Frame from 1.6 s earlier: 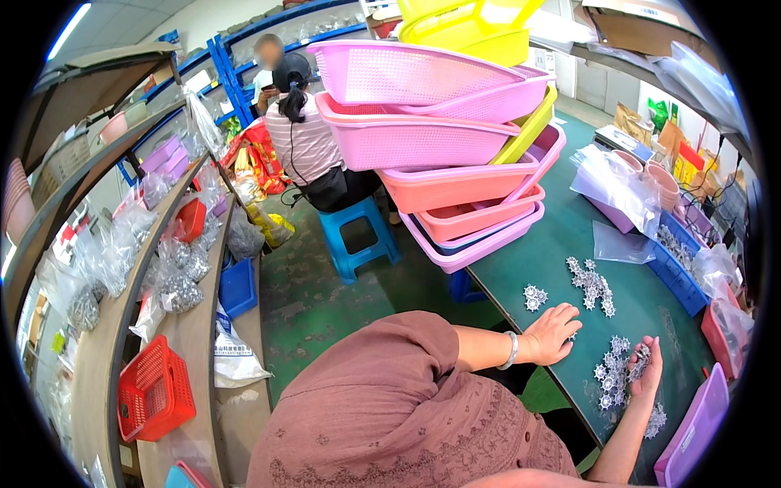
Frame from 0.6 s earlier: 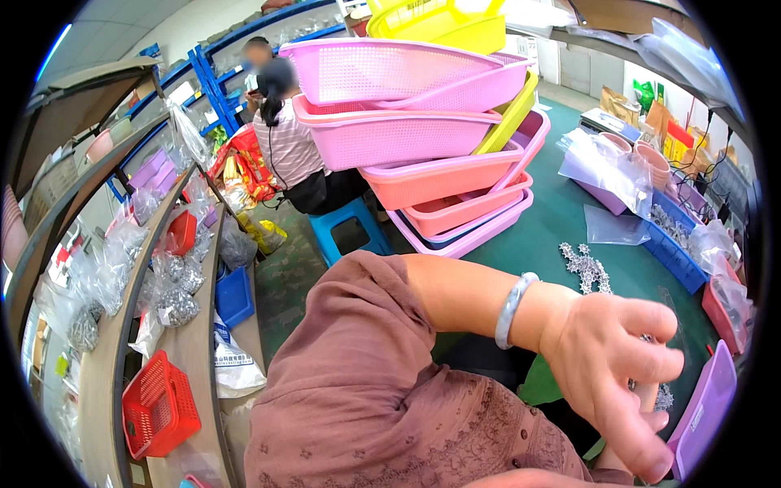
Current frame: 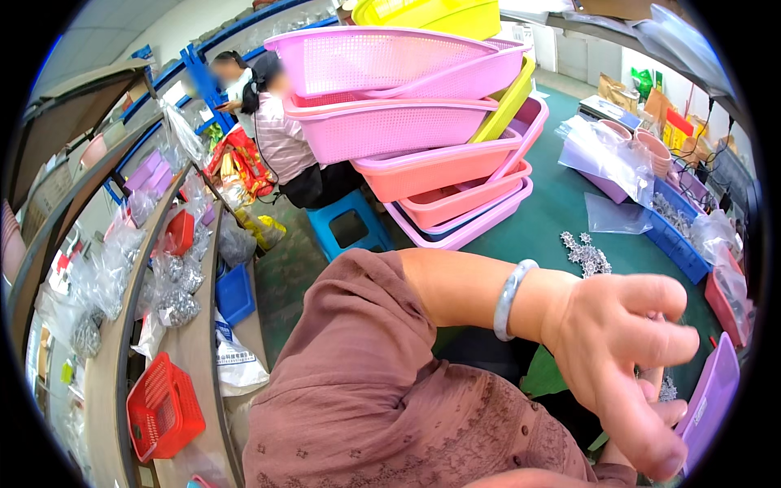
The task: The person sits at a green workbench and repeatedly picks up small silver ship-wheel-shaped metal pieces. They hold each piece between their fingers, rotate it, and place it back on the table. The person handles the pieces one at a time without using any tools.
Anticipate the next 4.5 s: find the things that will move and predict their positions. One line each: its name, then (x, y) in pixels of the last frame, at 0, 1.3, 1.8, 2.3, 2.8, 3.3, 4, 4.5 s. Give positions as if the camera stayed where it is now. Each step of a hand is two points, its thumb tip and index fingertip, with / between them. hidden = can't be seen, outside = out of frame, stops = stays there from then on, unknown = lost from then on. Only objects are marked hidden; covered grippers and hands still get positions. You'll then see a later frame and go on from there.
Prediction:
left hand: (671, 385)/(667, 446) (635, 357)/(642, 353) (625, 451)/(630, 442) outside/(613, 482) outside (612, 357)/(623, 350) (632, 328)/(642, 316) (631, 317)/(640, 304)

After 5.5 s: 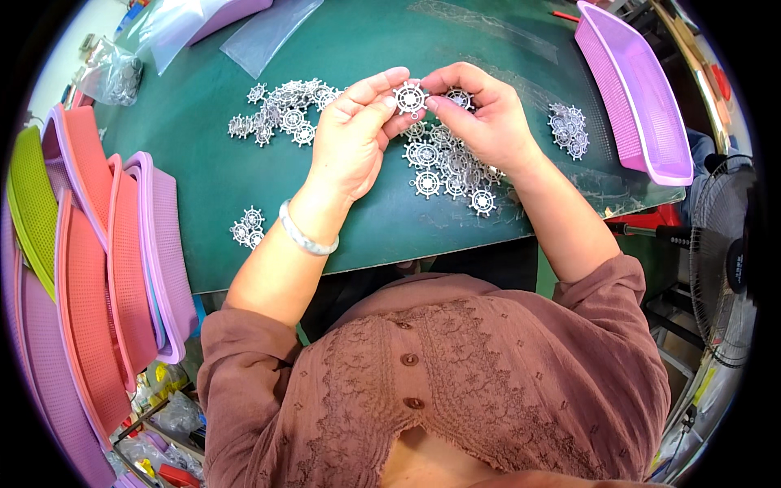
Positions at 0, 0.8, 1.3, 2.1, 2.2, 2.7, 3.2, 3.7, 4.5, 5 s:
left hand: (392, 96)/(404, 73) (392, 99)/(405, 71) (391, 97)/(403, 71) (391, 103)/(401, 72) (390, 104)/(400, 73) (398, 108)/(407, 79) (399, 107)/(407, 74) (399, 104)/(391, 60) (406, 112)/(399, 105) (406, 110)/(401, 101)
right hand: (434, 103)/(427, 88) (434, 104)/(432, 93) (432, 105)/(431, 96) (432, 113)/(422, 83) (432, 113)/(422, 86) (429, 112)/(423, 104) (424, 117)/(423, 109) (429, 110)/(428, 102) (426, 108)/(421, 96) (428, 107)/(422, 102)

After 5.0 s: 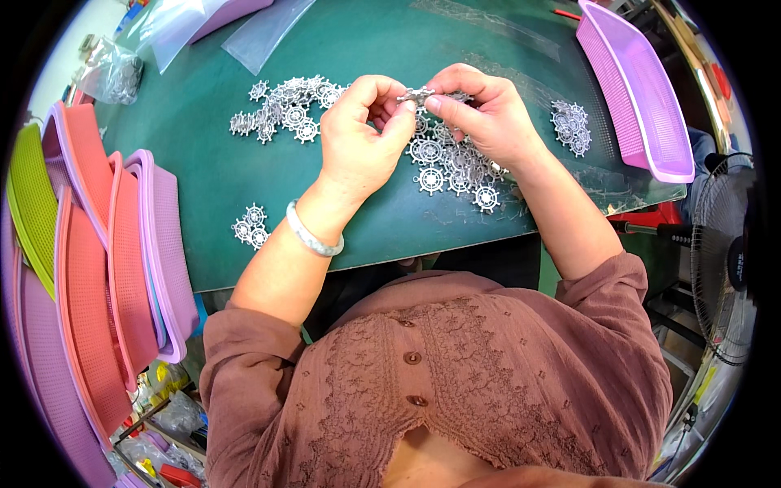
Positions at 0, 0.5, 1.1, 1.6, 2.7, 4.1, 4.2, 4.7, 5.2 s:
bunch of silver ship-wheel pieces: (459, 100) (462, 125) (462, 130) (463, 128) hidden (464, 98) (463, 98) (452, 102) (449, 119)
silver ship-wheel piece: (416, 95) (420, 97) (415, 96) (416, 97) (416, 97) (415, 101) (414, 102) (404, 133) hidden
left hand: (410, 105)/(405, 97) (398, 94)/(409, 92) (392, 89)/(407, 87) (392, 89)/(407, 87) (393, 89)/(406, 91) (390, 98)/(410, 72) (390, 99)/(410, 73) (406, 95)/(421, 96) (426, 116)/(424, 124)

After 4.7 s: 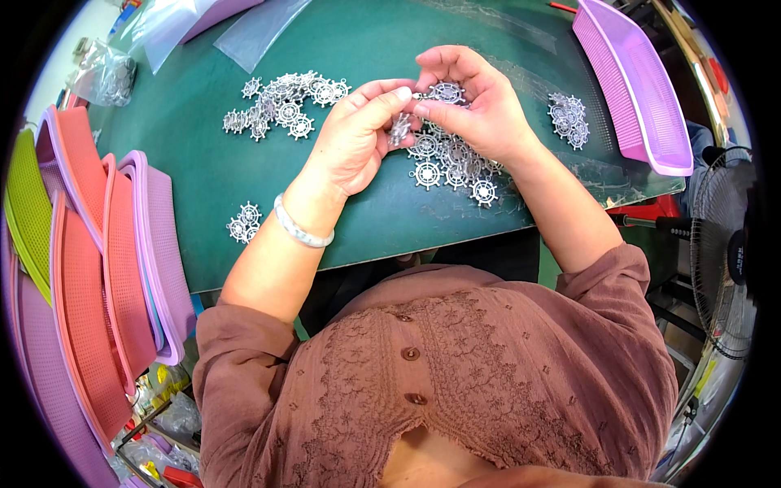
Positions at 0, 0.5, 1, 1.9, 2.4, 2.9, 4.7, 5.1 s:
bunch of silver ship-wheel pieces: (447, 95) (444, 112) (443, 112) (454, 115) (461, 95) (451, 96) (456, 116) (455, 116)
silver ship-wheel piece: hidden (435, 106) (429, 103) (412, 79) (407, 84) (414, 82) stops
left hand: (400, 88)/(416, 89) (420, 109)/(418, 118) (406, 103)/(411, 105) (399, 95)/(408, 96) (407, 96)/(410, 93) (400, 93)/(400, 82) (398, 93)/(401, 86) (398, 90)/(397, 77)
right hand: (423, 107)/(421, 67) (415, 128)/(410, 68) (410, 133)/(411, 65) (434, 80)/(425, 81) (430, 93)/(425, 86) (423, 101)/(420, 84) (436, 77)/(427, 86) (436, 77)/(427, 88)

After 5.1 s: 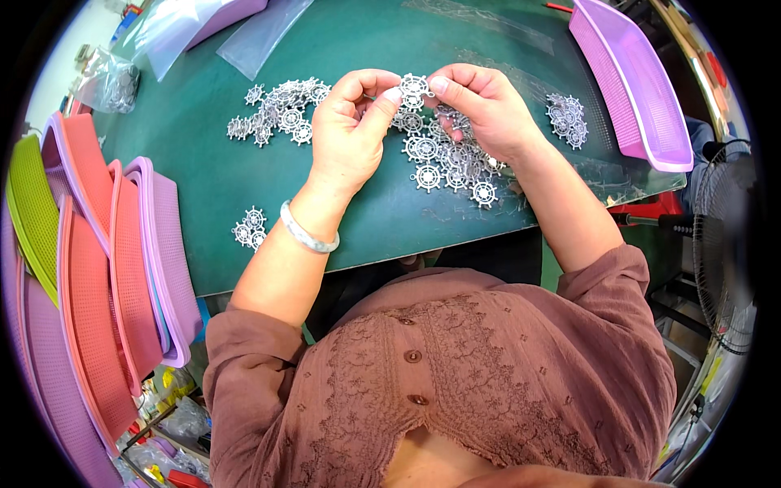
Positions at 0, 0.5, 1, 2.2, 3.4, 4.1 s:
bunch of silver ship-wheel pieces: (454, 120) (452, 119) (452, 118) (465, 101) (453, 120) (445, 123)
silver ship-wheel piece: (414, 90) (414, 90) (414, 92) (409, 96) (408, 88) (388, 126)
left hand: (397, 95)/(396, 83) (399, 95)/(401, 89) (400, 97)/(402, 94) (390, 93)/(391, 87) (398, 101)/(398, 78) (398, 102)/(407, 95)
right hand: (434, 82)/(425, 92) (433, 84)/(423, 88) (433, 84)/(422, 87) (432, 96)/(427, 87) (432, 89)/(423, 88) (443, 114)/(414, 68)

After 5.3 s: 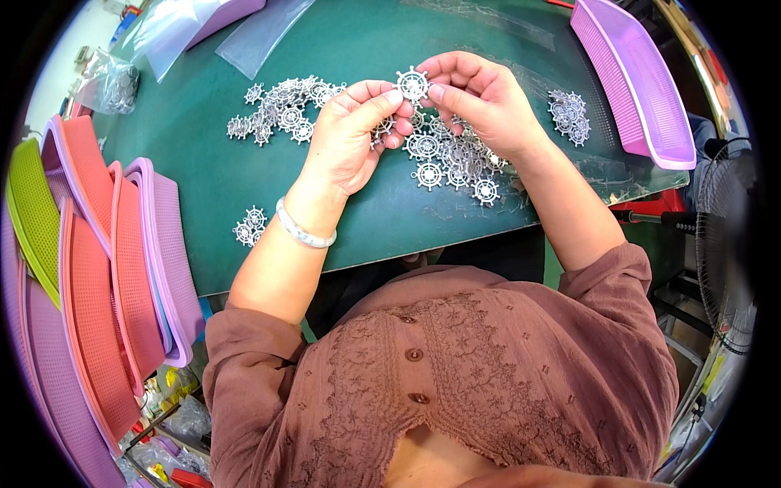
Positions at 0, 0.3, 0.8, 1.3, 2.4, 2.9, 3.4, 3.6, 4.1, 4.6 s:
left hand: (395, 94)/(400, 94) (394, 92)/(401, 93) (388, 87)/(396, 95) (387, 86)/(394, 94) (384, 82)/(392, 83) (384, 82)/(396, 81) (376, 87)/(398, 80) (378, 95)/(398, 81) stops
right hand: (431, 90)/(419, 75) (431, 92)/(420, 75) (426, 105)/(423, 89) (422, 116)/(423, 101) (420, 120)/(420, 120) (421, 119)/(421, 118) (424, 112)/(421, 112) (425, 111)/(421, 111) (425, 109)/(419, 110) (427, 103)/(417, 107)

